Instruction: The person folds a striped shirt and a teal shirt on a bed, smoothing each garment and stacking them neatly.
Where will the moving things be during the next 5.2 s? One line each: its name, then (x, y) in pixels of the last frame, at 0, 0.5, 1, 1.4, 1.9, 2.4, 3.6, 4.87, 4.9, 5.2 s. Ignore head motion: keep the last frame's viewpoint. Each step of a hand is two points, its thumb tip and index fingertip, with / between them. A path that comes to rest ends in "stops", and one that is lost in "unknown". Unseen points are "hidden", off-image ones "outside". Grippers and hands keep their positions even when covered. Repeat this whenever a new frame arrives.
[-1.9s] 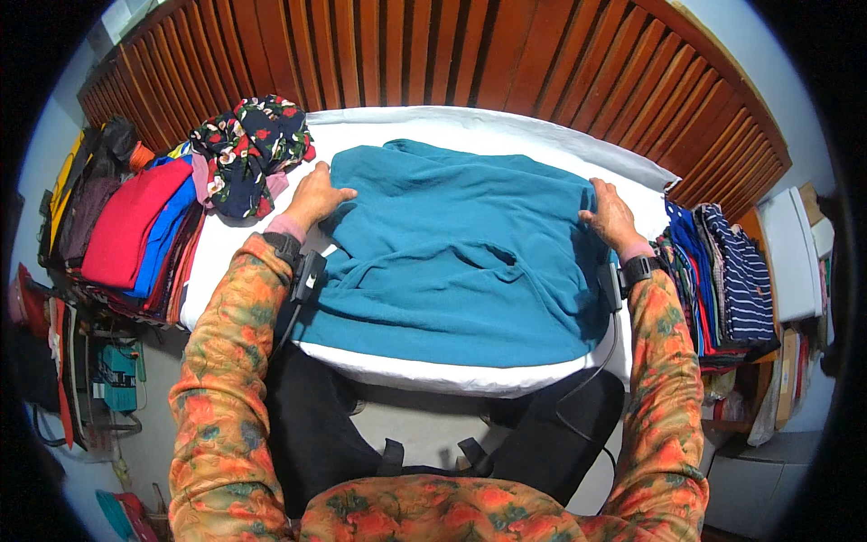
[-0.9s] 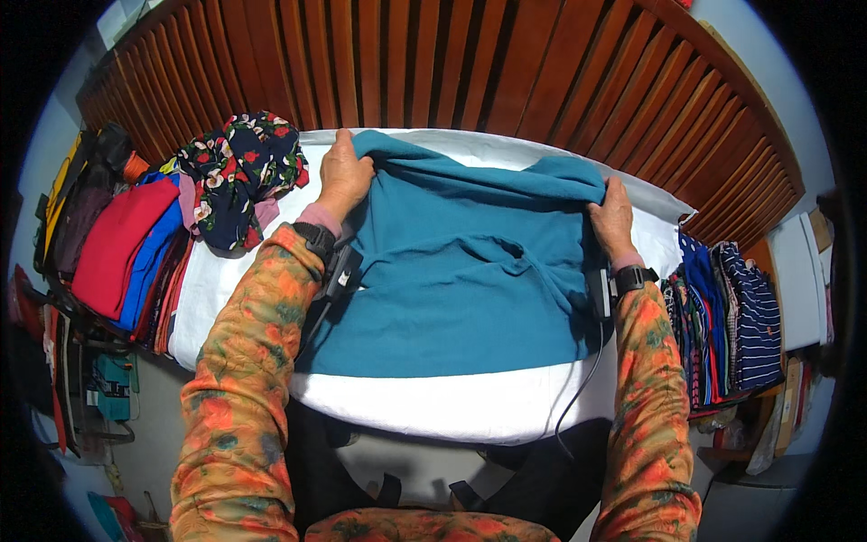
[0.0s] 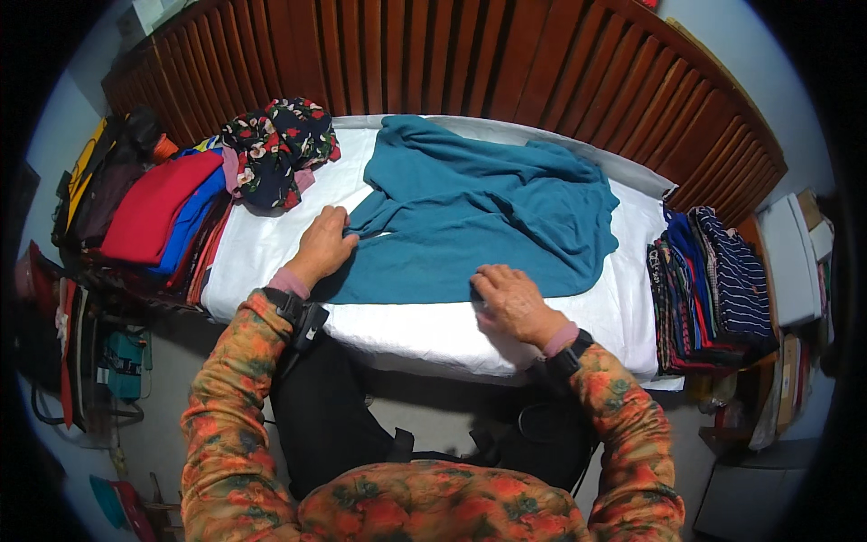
teal long-sleeved shirt: (481, 217) (492, 211) (508, 203) (507, 217) (510, 237) (504, 236) (480, 226) (482, 233) stops
left hand: (355, 243)/(345, 228) (416, 314)/(424, 307) (475, 374)/(476, 367) (400, 281)/(391, 254) (366, 230)/(348, 216) (360, 232)/(348, 227) (347, 247)/(341, 250) (335, 257)/(322, 261) (334, 257)/(321, 261) (332, 264)/(319, 270)
right hand: (483, 314)/(475, 281) (466, 347)/(468, 288) (589, 358)/(590, 336) (667, 382)/(667, 376) (604, 462)/(595, 450) (598, 484)/(592, 466) (603, 295)/(615, 291) (621, 304)/(625, 305) stops

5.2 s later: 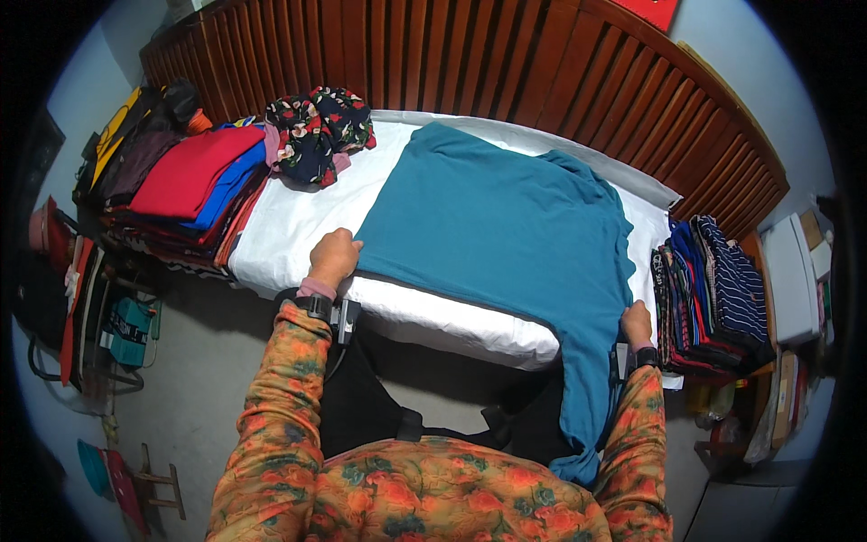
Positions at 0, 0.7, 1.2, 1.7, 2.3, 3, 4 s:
left hand: (360, 242)/(346, 247) (390, 241)/(384, 232) (375, 274)/(383, 264) (356, 273)/(363, 268) (371, 276)/(380, 280) (360, 256)/(362, 255) (355, 258)/(348, 261)
right hand: (627, 309)/(632, 308) (606, 287)/(606, 272) (512, 315)/(513, 306) (515, 322)/(515, 316) (492, 302)/(469, 291) (445, 310)/(426, 299) (434, 305)/(415, 290)

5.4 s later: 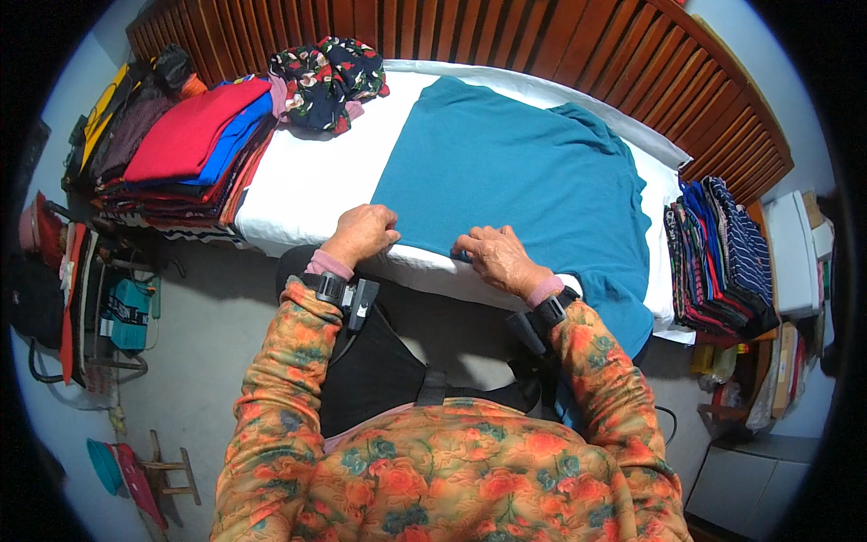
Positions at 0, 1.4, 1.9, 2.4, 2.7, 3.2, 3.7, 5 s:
teal long-sleeved shirt: (512, 180) (529, 187) (532, 189) (532, 189) (531, 189) (531, 192) (538, 193) (540, 195)
left hand: (396, 235)/(384, 235) (403, 236)/(394, 238) (404, 235)/(388, 234) (486, 265)/(497, 257) (481, 276)/(490, 264) (494, 274)/(503, 263) (525, 277)/(540, 245) (542, 258)/(555, 224)
right hand: (476, 258)/(458, 254) (580, 276)/(577, 272) (579, 284)/(575, 278) (559, 284)/(550, 278) (557, 287)/(550, 279) (543, 286)/(531, 276) (583, 257)/(579, 244) (634, 237)/(633, 227)

